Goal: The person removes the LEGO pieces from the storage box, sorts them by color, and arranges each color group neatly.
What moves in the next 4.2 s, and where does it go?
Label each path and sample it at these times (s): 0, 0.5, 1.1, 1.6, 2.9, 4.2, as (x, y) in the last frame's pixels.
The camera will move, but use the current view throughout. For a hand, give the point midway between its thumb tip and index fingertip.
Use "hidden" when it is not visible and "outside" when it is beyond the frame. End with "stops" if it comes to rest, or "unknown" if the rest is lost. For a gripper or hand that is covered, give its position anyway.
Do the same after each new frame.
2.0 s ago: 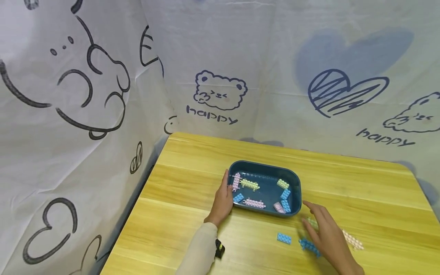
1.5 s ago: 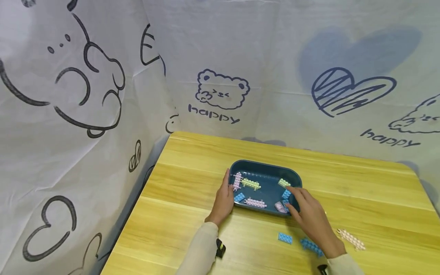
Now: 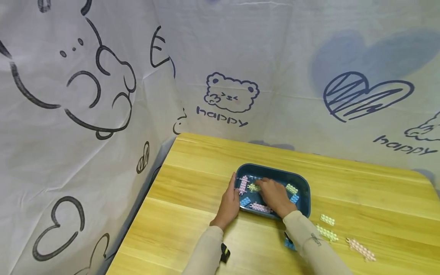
long light green brick: (255, 187) (256, 187) (264, 184) (299, 194) (346, 262) hidden
right hand: (254, 184) (255, 184) (262, 183) (298, 195) (339, 257) (293, 199)

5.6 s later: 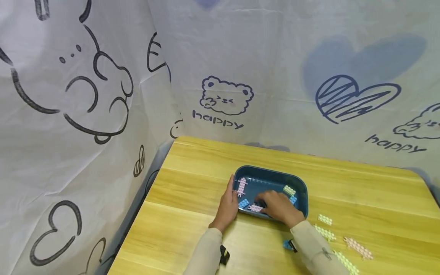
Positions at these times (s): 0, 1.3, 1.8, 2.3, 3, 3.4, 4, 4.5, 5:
long pink brick: (258, 209) (278, 213) (277, 257) (275, 264) stops
right hand: (253, 204) (271, 209) (271, 249) (269, 258) (269, 259) (268, 259) (275, 238) (280, 204) (283, 194)

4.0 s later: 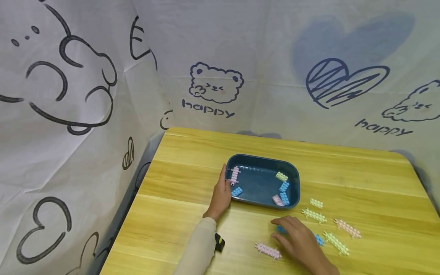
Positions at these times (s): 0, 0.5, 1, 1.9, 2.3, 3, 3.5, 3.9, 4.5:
short blue brick: (284, 186) (284, 186) (281, 188) (281, 188) (280, 189) (296, 201) (297, 240) (291, 243) (291, 243)
right hand: (267, 224) (271, 192) (275, 182) (273, 185) (274, 185) (289, 197) (290, 236) (285, 240) (284, 238)

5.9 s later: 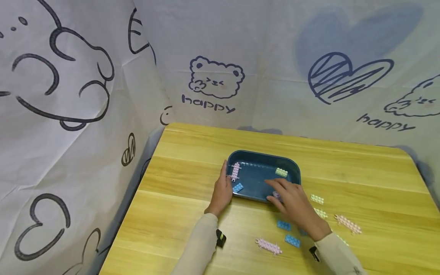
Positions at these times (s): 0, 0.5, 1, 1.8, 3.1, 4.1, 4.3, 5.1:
short blue brick: (238, 188) (238, 188) (238, 188) (239, 186) (316, 240) (313, 250) stops
right hand: (262, 187) (245, 181) (235, 184) (237, 182) (310, 237) (306, 246) (305, 246) (298, 216)

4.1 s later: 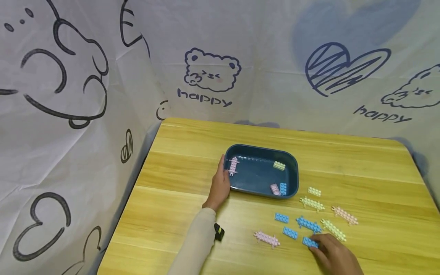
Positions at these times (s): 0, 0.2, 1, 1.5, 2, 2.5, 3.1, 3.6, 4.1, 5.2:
short pink brick: (275, 189) (275, 189) (275, 189) (275, 189) (275, 189) (275, 189) (272, 186) (269, 184) (269, 179) (278, 192)
right hand: (303, 239) (303, 239) (295, 210) (283, 197) (276, 188) (265, 177) (261, 184) (262, 181) (263, 177) (269, 189)

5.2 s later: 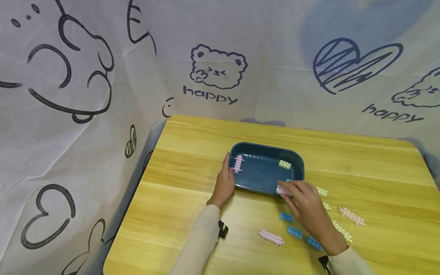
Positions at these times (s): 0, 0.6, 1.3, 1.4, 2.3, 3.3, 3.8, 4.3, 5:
short pink brick: (283, 190) (264, 221) stops
long pink brick: (238, 163) (238, 163) (238, 163) (238, 163) (238, 163) (237, 165) (238, 169) (241, 173) (243, 169)
right hand: (274, 187) (258, 218) (258, 217) (258, 215) (255, 183) (237, 166) (236, 164) (239, 168) (241, 166)

